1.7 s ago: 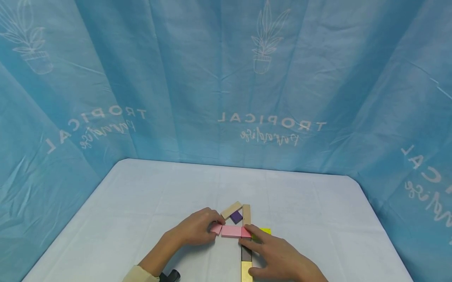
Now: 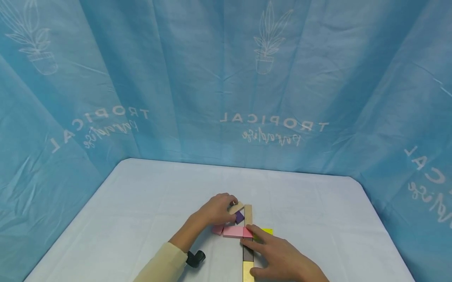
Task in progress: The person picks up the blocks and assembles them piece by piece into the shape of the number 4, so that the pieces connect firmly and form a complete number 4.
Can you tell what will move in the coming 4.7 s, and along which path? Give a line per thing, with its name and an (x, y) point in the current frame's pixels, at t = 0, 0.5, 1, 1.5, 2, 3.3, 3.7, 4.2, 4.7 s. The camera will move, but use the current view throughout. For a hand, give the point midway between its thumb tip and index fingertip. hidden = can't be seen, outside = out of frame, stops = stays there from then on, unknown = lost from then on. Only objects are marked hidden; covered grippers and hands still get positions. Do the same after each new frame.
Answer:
long natural wooden block: (236, 208) (236, 208) (231, 207) (227, 207) (226, 209) hidden hidden hidden hidden
small purple block: (239, 217) (239, 217) (239, 217) (239, 217) (239, 217) (239, 217) (238, 215) (236, 210) (235, 199)
left hand: (232, 210) (230, 208) (227, 206) (225, 205) (224, 207) (234, 213) (235, 217) (233, 211) (232, 199)

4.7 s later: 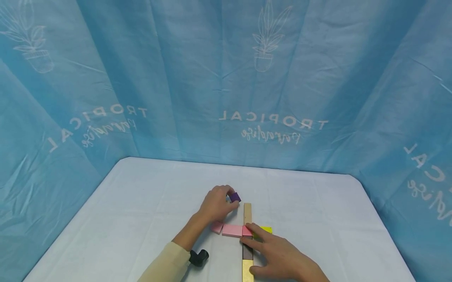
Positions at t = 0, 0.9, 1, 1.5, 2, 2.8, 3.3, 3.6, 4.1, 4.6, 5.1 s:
left hand: (231, 197) (226, 195) (226, 196) (226, 195) (233, 207) (231, 223) (231, 223) (232, 225) (231, 227) (228, 220) (226, 215)

